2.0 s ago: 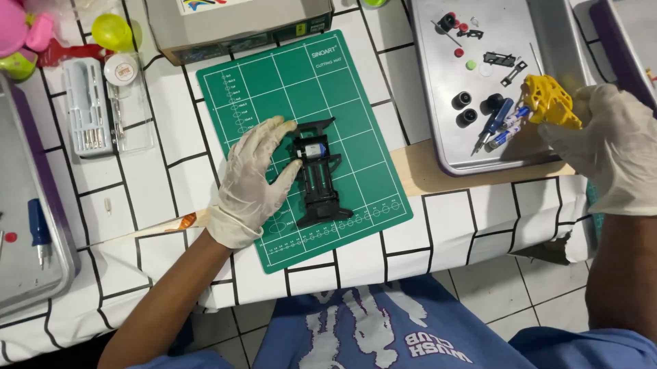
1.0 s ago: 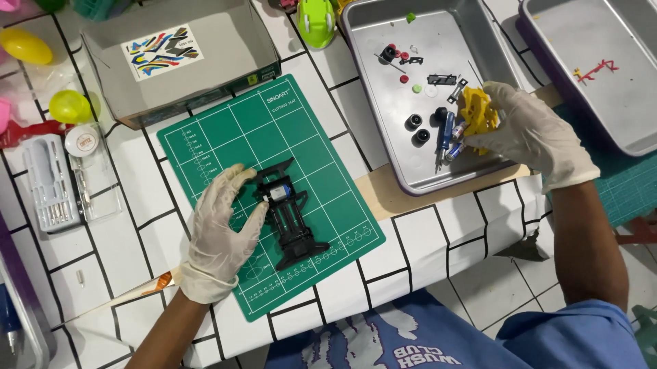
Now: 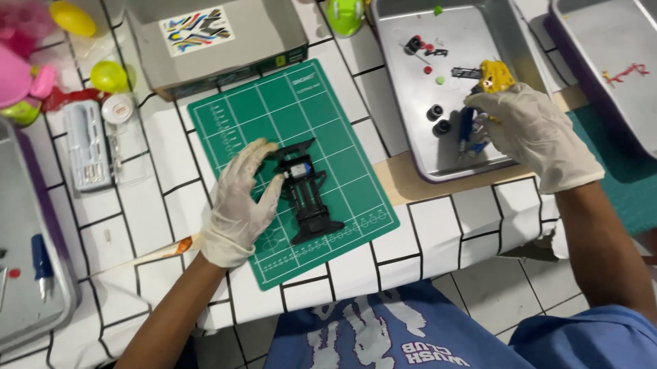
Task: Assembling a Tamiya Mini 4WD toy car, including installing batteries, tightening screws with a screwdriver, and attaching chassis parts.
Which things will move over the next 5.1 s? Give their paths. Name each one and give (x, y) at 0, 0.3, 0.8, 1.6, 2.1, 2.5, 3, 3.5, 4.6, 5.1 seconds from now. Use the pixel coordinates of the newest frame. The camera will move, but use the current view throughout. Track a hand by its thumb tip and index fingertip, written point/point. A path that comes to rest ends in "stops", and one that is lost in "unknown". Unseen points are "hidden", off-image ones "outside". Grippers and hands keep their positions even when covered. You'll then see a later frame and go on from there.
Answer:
blue and white AA battery: (479, 123) (478, 120) (432, 150) (342, 117) (307, 179) (306, 183) (308, 190) stops
left hand: (280, 175)/(276, 145) (276, 175)/(273, 148) (272, 175)/(268, 142) (285, 196)/(271, 145) stops
right hand: (495, 123)/(470, 100) (485, 128)/(469, 89) (439, 154)/(435, 127) (347, 117)/(354, 98) (307, 184)/(307, 169) (304, 184)/(308, 178) (307, 184)/(306, 173) (305, 192)/(304, 182) (298, 185)/(304, 183) (344, 152)/(346, 159)

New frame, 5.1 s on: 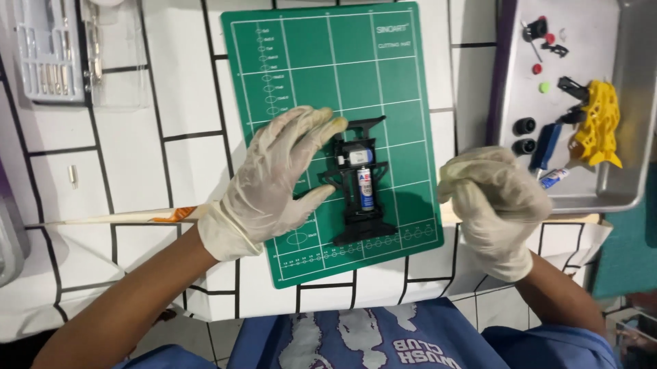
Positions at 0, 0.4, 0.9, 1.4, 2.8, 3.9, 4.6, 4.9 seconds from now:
black toy car chassis: (359, 181) (370, 186) (370, 188) (362, 181) (363, 184) (359, 165) (353, 162) (353, 162)
blue and white AA battery: (365, 190) (365, 190) (365, 190) (365, 190) (371, 177) (353, 155) (347, 157) (346, 158)
blue and white AA battery: (554, 178) (554, 178) (568, 178) (380, 196) (371, 187) (367, 161) (362, 161) (362, 161)
blue-handled screwdriver: (544, 150) (544, 150) (544, 150) (544, 150) (548, 150) (449, 153) (433, 163) (432, 164)
left hand: (338, 190)/(340, 121) (339, 186)/(346, 125) (341, 186)/(348, 128) (337, 188)/(335, 123) (379, 205)/(362, 148) (377, 161)/(369, 160) (371, 156)/(371, 160) (372, 157)/(372, 159)
right hand: (461, 179)/(452, 184) (598, 156)/(595, 135) (576, 192)/(566, 168) (387, 216)/(396, 199) (552, 151)/(563, 163) (421, 156)/(444, 142) (410, 163)/(415, 176) (408, 161)/(409, 153)

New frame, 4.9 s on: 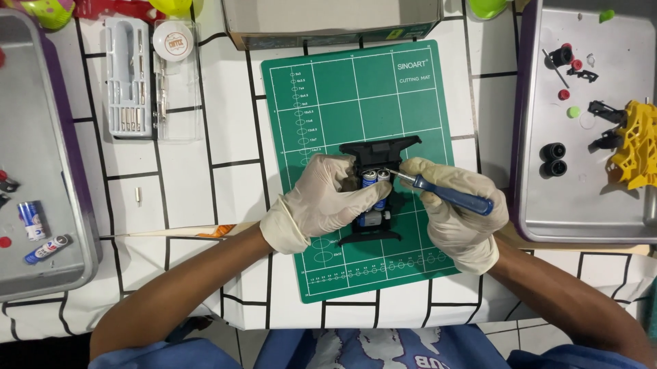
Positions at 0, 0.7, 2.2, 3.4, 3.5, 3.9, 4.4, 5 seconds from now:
blue-handled screwdriver: (448, 194) (448, 185) (452, 173) (451, 177) (449, 177) (446, 183) (442, 187) (442, 188)
left hand: (392, 186)/(391, 188) (391, 187)/(387, 191) (368, 173)/(345, 193) (385, 185)/(350, 199) (386, 186)/(359, 200) (386, 185)/(350, 200) (384, 184)/(355, 198) (384, 185)/(371, 197)
right hand: (425, 191)/(426, 184) (431, 189)/(438, 173) (435, 176)/(443, 164) (435, 182)/(442, 166) (432, 182)/(440, 172) (432, 188)/(439, 175) (427, 192)/(437, 179) (427, 193)/(436, 179)

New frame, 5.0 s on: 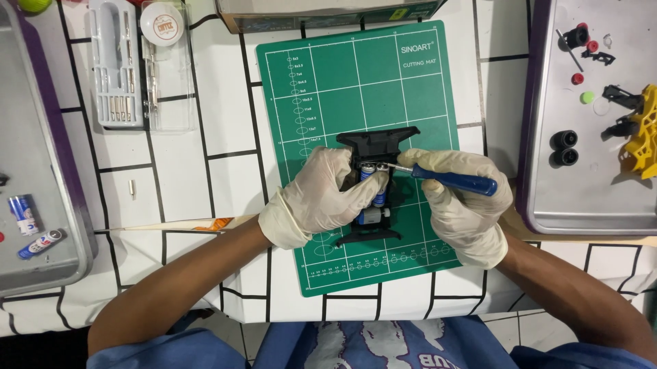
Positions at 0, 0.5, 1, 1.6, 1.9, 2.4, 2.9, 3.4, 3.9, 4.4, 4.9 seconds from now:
left hand: (386, 176)/(372, 188) (386, 176)/(353, 192) (387, 176)/(358, 194) (384, 179)/(344, 188) (386, 179)/(363, 190) (387, 176)/(374, 188) (386, 177)/(363, 193) (387, 176)/(357, 195) (386, 176)/(355, 193) (386, 178)/(364, 195) (385, 178)/(348, 194)

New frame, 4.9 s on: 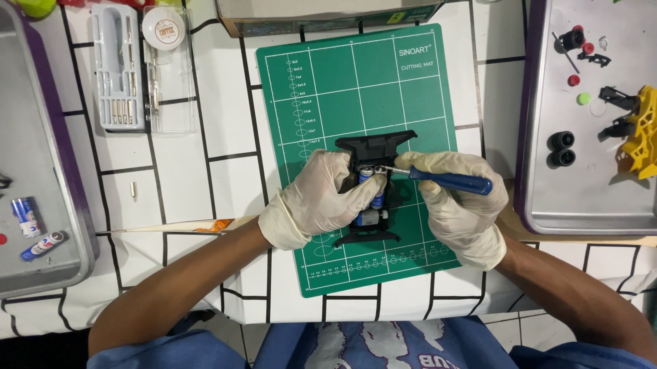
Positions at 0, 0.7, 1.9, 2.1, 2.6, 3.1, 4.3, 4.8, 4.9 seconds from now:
left hand: (384, 179)/(347, 195) (384, 179)/(363, 196) (385, 179)/(368, 196) (384, 179)/(360, 197) (384, 179)/(368, 195) (385, 178)/(352, 198) (385, 180)/(366, 196) (385, 179)/(363, 197) (384, 180)/(356, 197)

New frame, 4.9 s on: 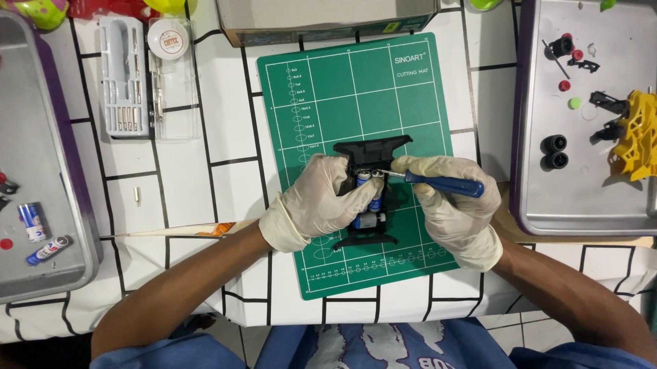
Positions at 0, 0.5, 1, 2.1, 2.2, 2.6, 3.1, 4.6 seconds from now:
black toy car chassis: (370, 192) (372, 190) (373, 202) (363, 176) (364, 177) (368, 192) (360, 182) (367, 201)
blue and white AA battery: (362, 186) (366, 184) (372, 214) (360, 182) (361, 185) (366, 204) hidden (614, 251)
blue and white AA battery: (376, 191) (380, 190) (384, 210) (390, 246) (450, 242) (630, 258) stops
blue-handled screwdriver: (437, 182) (470, 184) (594, 187) (554, 197) stops
left hand: (382, 182)/(355, 200) (386, 181)/(366, 199) (363, 173)/(340, 193) (352, 150)/(363, 154) (349, 151)/(363, 155) (360, 158)/(342, 182) (343, 152)/(353, 163) (343, 148)/(359, 157)
right hand: (421, 189)/(426, 178) (450, 188)/(464, 168) (566, 183)/(582, 177) (396, 213)/(401, 204) (434, 204)/(449, 205) (583, 165)/(600, 162) (364, 213)/(367, 188) (360, 184)/(368, 177)

